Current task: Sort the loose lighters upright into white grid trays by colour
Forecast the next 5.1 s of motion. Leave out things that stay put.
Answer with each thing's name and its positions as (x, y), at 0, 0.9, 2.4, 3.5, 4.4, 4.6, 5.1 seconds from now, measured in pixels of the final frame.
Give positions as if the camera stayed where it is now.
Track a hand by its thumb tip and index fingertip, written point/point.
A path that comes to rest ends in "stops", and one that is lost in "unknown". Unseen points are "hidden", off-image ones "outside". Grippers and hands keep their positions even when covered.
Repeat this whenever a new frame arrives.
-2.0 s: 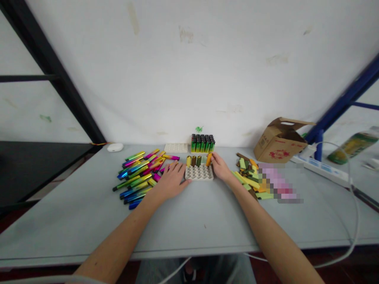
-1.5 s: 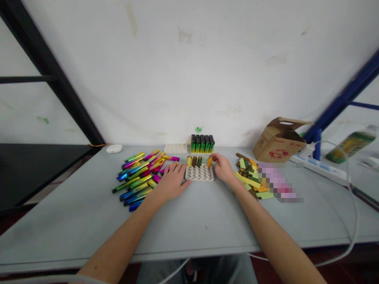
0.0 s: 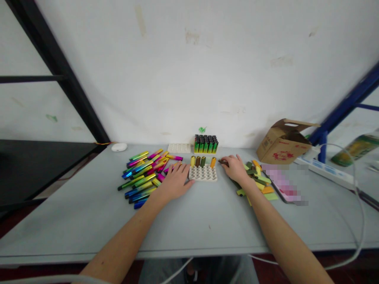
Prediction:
dark brown lighter: (223, 162) (213, 167) (215, 168) (222, 160) (213, 160) (211, 160) (210, 162)
right hand: (223, 164)/(221, 161) (211, 162)/(202, 164) (214, 163)/(215, 171) (218, 153)/(215, 156) (210, 161)/(208, 158) stops

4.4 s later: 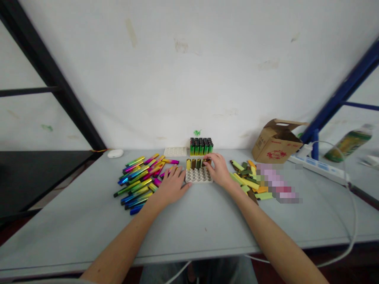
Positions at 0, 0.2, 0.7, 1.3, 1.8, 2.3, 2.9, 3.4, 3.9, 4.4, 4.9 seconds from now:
light green lighter: hidden hidden hidden (235, 164) (218, 156) (208, 165) (208, 167) (214, 163) (214, 163) (228, 154) (217, 160)
right hand: (205, 163)/(203, 160) (206, 163)/(203, 160) (207, 163)/(202, 159) (236, 164)/(237, 163) (218, 151)/(215, 150) (204, 164)/(204, 162) (207, 157)/(201, 167) (214, 159)/(213, 165) (213, 158)/(213, 166) (228, 150)/(226, 158) (216, 152)/(212, 160)

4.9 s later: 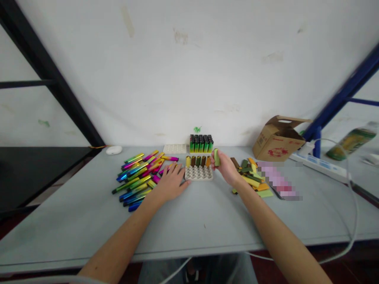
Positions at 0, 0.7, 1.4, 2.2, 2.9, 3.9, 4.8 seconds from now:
light green lighter: (217, 158) (207, 163) stops
brown lighter: (235, 163) (235, 163) (235, 163) (229, 163) (225, 163) (219, 157) (208, 162)
right hand: (217, 149)/(213, 157) (211, 163)/(207, 160) (212, 163)/(208, 161) (222, 156)/(219, 154) (222, 165)/(222, 164) (220, 153)/(221, 147) (213, 153)/(207, 158)

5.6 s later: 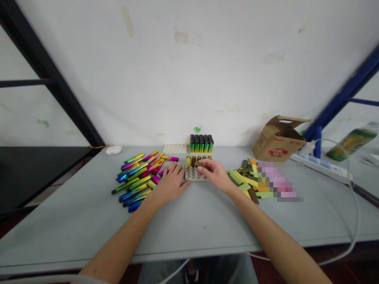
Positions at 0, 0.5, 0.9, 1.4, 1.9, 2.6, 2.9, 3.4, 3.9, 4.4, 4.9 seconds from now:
brown lighter: (198, 164) (213, 163) (212, 162) (214, 163) (216, 162) (222, 158) (218, 157) (210, 162) (205, 164) stops
right hand: (197, 168)/(197, 167) (210, 157)/(208, 163) (211, 155)/(205, 160) (212, 158)/(213, 166) (215, 156)/(215, 165) (224, 151)/(219, 159) (218, 151)/(214, 155) (211, 160)/(206, 155) (206, 164)/(202, 160) stops

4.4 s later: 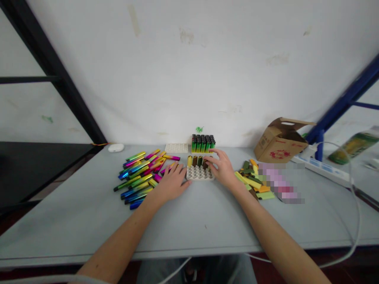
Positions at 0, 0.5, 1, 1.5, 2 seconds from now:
right hand: (208, 163)/(203, 159) (208, 162)/(203, 160) (211, 162)/(207, 159) (207, 180)/(209, 153) (207, 174)/(205, 154)

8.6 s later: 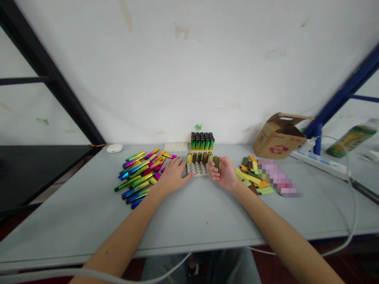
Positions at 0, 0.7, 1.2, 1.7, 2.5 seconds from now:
dark green lighter: (216, 163) (217, 163) (213, 158) (205, 162) (201, 160)
right hand: (216, 158)/(215, 164) (213, 157)/(209, 158) (212, 157)/(209, 152) (210, 160)/(210, 156) (206, 160)/(203, 157)

